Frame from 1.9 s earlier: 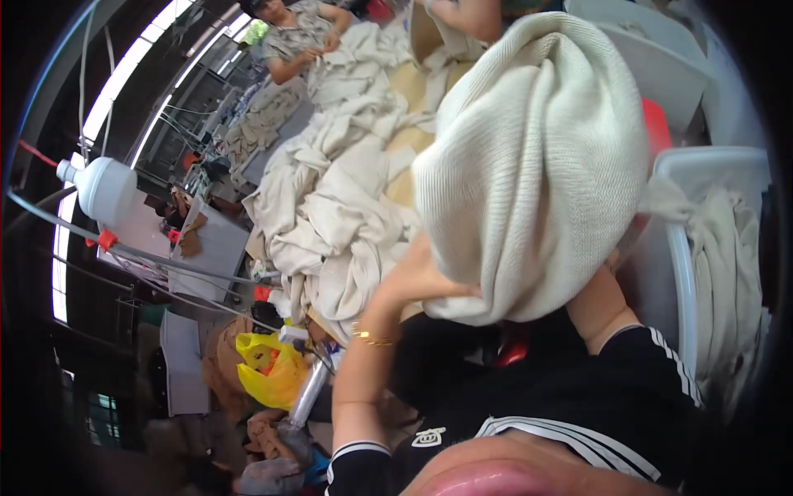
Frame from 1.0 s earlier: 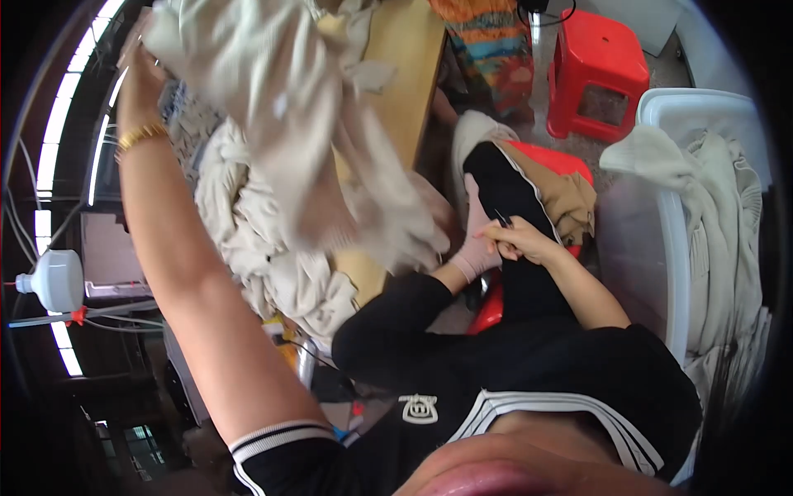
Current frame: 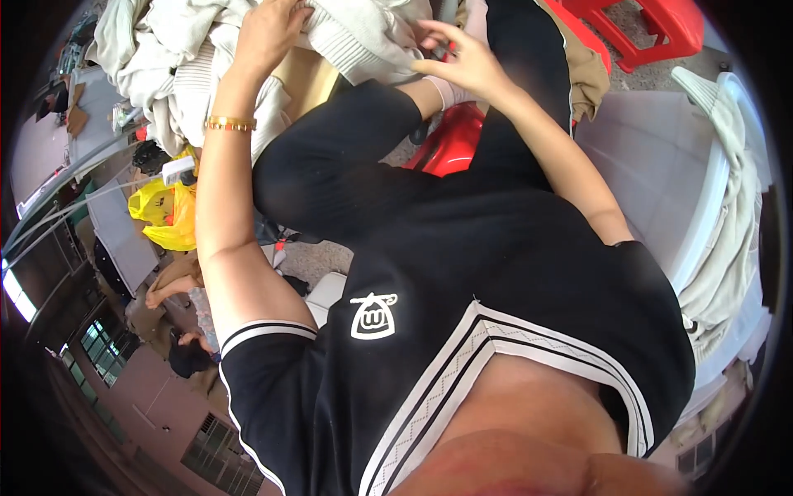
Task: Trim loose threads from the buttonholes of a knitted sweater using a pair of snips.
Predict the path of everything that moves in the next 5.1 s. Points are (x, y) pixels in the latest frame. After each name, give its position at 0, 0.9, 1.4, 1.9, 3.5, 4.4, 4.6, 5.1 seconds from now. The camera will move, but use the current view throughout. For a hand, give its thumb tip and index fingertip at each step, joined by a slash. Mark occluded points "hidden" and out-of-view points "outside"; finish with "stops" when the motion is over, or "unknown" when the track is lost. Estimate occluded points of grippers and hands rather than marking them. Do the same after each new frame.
cream knitted sweater with buttons: (347, 35) (246, 154) (289, 128) (230, 156) (187, 264) (330, 98) (309, 131) (269, 201)
black thread snips: (449, 51) (412, 36) hidden hidden hidden hidden hidden (273, 199)
left hand: (311, 6)/outside (155, 216)/(148, 206) (313, 169)/(277, 150) (254, 211)/(256, 190) (252, 341)/(224, 312) (263, 228)/(255, 204) (267, 226)/(256, 205) (283, 217)/(263, 213)
right hand: (419, 63)/(420, 28) (383, 56)/(377, 25) outside unknown

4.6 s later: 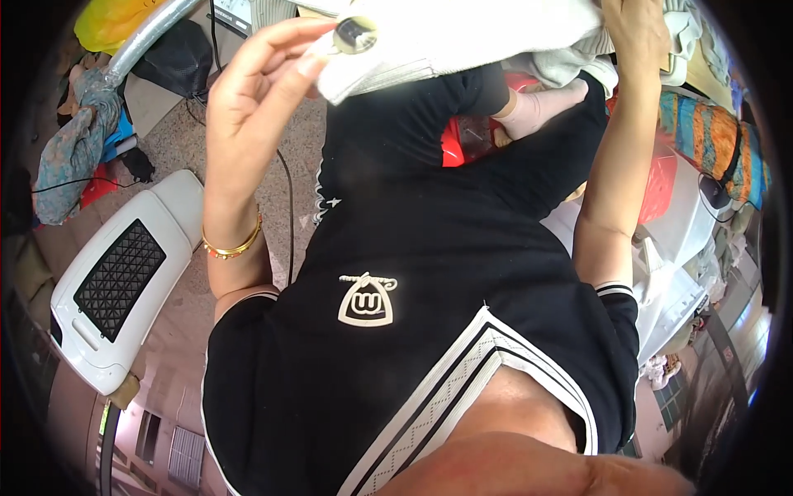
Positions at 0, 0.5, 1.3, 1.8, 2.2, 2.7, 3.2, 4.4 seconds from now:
cream knitted sweater with buttons: (458, 31) (399, 43) (385, 54) (453, 52) (446, 48) (439, 39) (440, 37) (443, 18)
black thread snips: hidden (489, 69) (457, 42) (528, 45) (513, 41) (517, 50) (489, 37) (476, 69)
left hand: (314, 62)/(327, 23) (345, 73)/(329, 42) (364, 67)/(353, 35) (431, 50)/(431, 37) (424, 39)/(422, 27) (415, 24)/(409, 13) (407, 13)/(398, 1) (400, 57)/outside
right hand: outside (421, 73)/outside (401, 49)/(385, 13) (460, 31)/(449, 22) (456, 35)/(444, 33) (496, 69)/(525, 26) (489, 48)/(506, 19) (477, 84)/(477, 46)

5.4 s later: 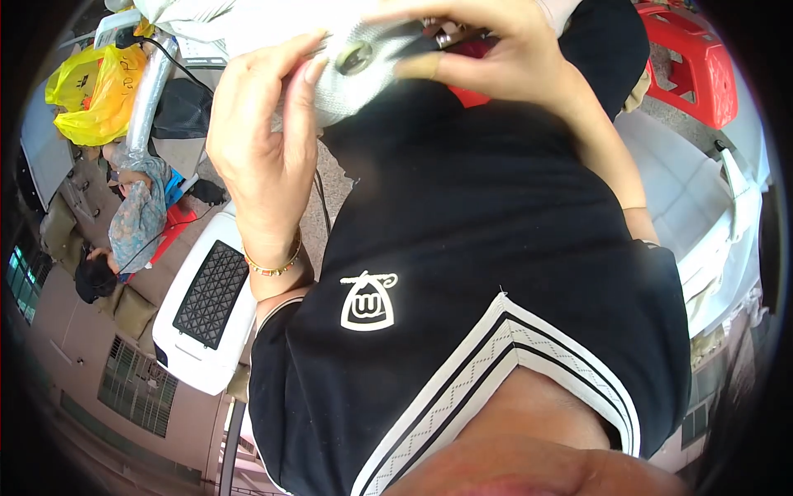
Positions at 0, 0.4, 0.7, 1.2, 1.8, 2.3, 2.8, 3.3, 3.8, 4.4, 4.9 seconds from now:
cream knitted sweater with buttons: (328, 43) (317, 50) (328, 56) (320, 46) (336, 49) (336, 43) (333, 49) (337, 49) (335, 52) (337, 52) (308, 18)
black thread snips: (428, 37) (385, 67) (392, 32) outside outside (380, 11) (369, 21) (361, 19) (354, 22) (347, 22) (446, 34)
left hand: (317, 68)/(315, 40) (305, 77)/(294, 43) (296, 72)/(290, 42) (274, 65)/(265, 39) (304, 32)/(298, 17) (305, 28)/(296, 19) (307, 31)/(298, 19) (310, 32)/(303, 17) (310, 31)/(303, 16) (309, 32)/(301, 20) (205, 108)/(203, 100)
right hand: (410, 74)/(368, 4) (382, 48)/(338, 26) (391, 29)/(339, 8) (327, 30)/(309, 18) (343, 30)/(329, 11) (388, 37)/outside (384, 37)/outside (383, 52)/outside (400, 27)/outside (392, 29)/outside (440, 54)/(412, 8)

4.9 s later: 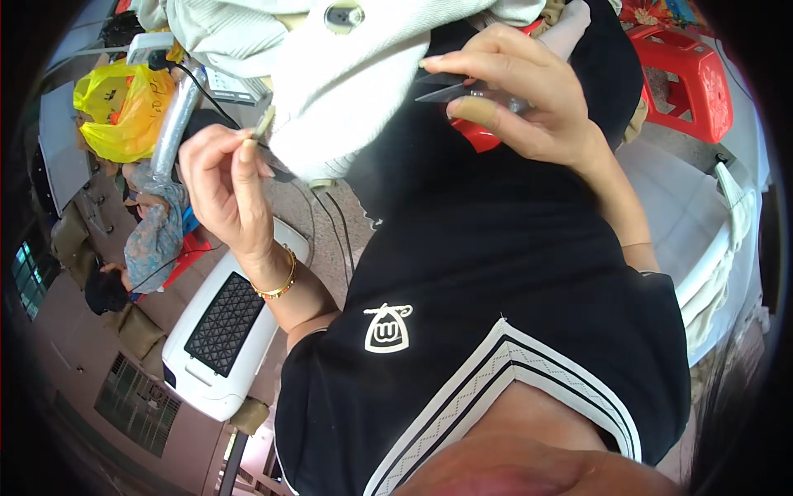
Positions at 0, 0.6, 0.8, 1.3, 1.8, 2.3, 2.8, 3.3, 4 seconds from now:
cream knitted sweater with buttons: (341, 68) (363, 44) (358, 46) (369, 36) (369, 31) (369, 31) (365, 38) (379, 15) (392, 6)
black thread snips: (461, 91) (466, 36) (452, 28) outside outside outside outside (441, 14) outside
left hand: (246, 143)/(244, 136) (326, 16)/outside (326, 17)/(352, 4) outside outside outside outside outside outside
right hand: (456, 107)/(434, 68) (447, 53)/(447, 14) (438, 48)/(429, 1) outside outside outside outside (433, 33)/outside (480, 1)/outside

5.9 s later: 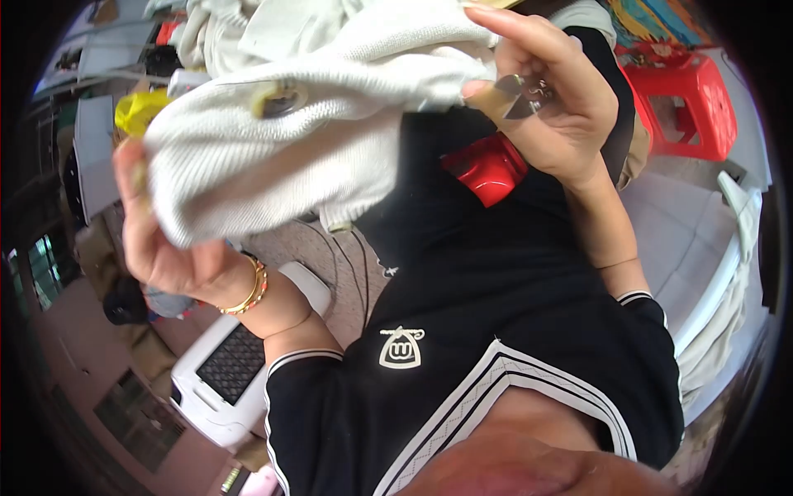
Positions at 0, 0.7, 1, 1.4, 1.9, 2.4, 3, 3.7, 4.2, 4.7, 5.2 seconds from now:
cream knitted sweater with buttons: (316, 112) (324, 145) (330, 136) (345, 126) (352, 117) (359, 117) (356, 132) (340, 130) (343, 139) (350, 140) (350, 146)
black thread snips: (527, 94) (370, 94) (383, 65) (398, 54) (384, 68) (369, 70) (367, 83) (413, 75) (389, 107) (412, 129) (404, 120)
left hand: (147, 216)/(132, 135) (270, 133)/(245, 81) (290, 122)/(264, 72) (315, 105)/(297, 58) (324, 94)/(302, 53) (337, 93)/(311, 53) (318, 114)/(296, 69) (275, 111)/(281, 83) (327, 111)/(326, 94) (327, 99)/(330, 82) (314, 101)/(311, 95)
right hand: (456, 96)/outside (368, 109)/(295, 58) (344, 100)/(313, 72) (356, 73)/(331, 57) (378, 100)/(359, 28) (378, 94)/(355, 34) (379, 104)/(354, 47) (410, 98)/(383, 58) (386, 120)/(354, 69) (388, 104)/(354, 87) (408, 120)/(362, 73)

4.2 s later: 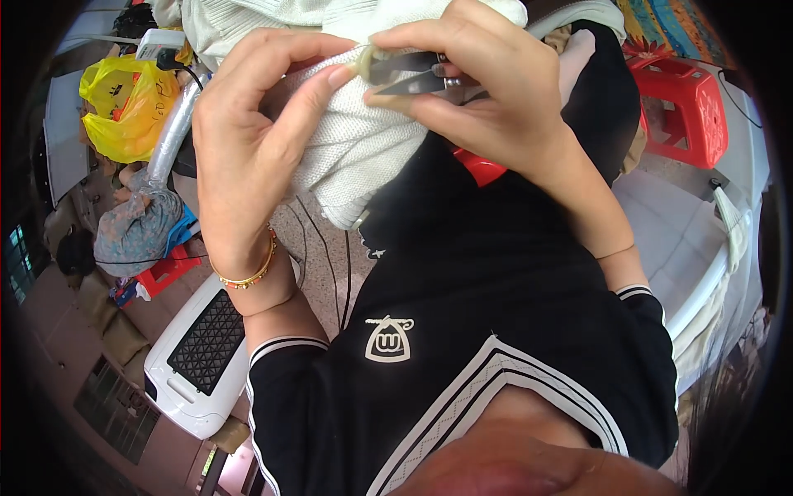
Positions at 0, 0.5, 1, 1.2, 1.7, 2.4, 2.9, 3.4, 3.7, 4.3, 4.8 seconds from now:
cream knitted sweater with buttons: (353, 105) (360, 108) (363, 115) (361, 114) (370, 100) (439, 48) (465, 59) (467, 72) (474, 77) (471, 81) (466, 81)
black thread snips: (424, 73) (448, 102) (439, 90) (431, 85) (451, 51) (544, 18) (551, 18) (547, 33) (542, 31) (539, 35) (550, 39)
left hand: (338, 69)/(338, 49) (337, 55)/(344, 35) (323, 55)/(320, 48) (325, 61)/(323, 55) (318, 62)/(325, 27) (454, 14)/outside (476, 24)/(474, 4) (470, 33)/(456, 6) (475, 40)/(466, 10) (481, 50)/(478, 16) (459, 60)/(455, 22)
right hand: (414, 88)/(390, 20) (417, 70)/(390, 41) (438, 92)/(400, 26) (433, 88)/(391, 31) (421, 63)/(391, 25) outside (510, 12)/outside (535, 49)/outside (534, 49)/outside (536, 54)/(552, 9) (547, 56)/(563, 11)

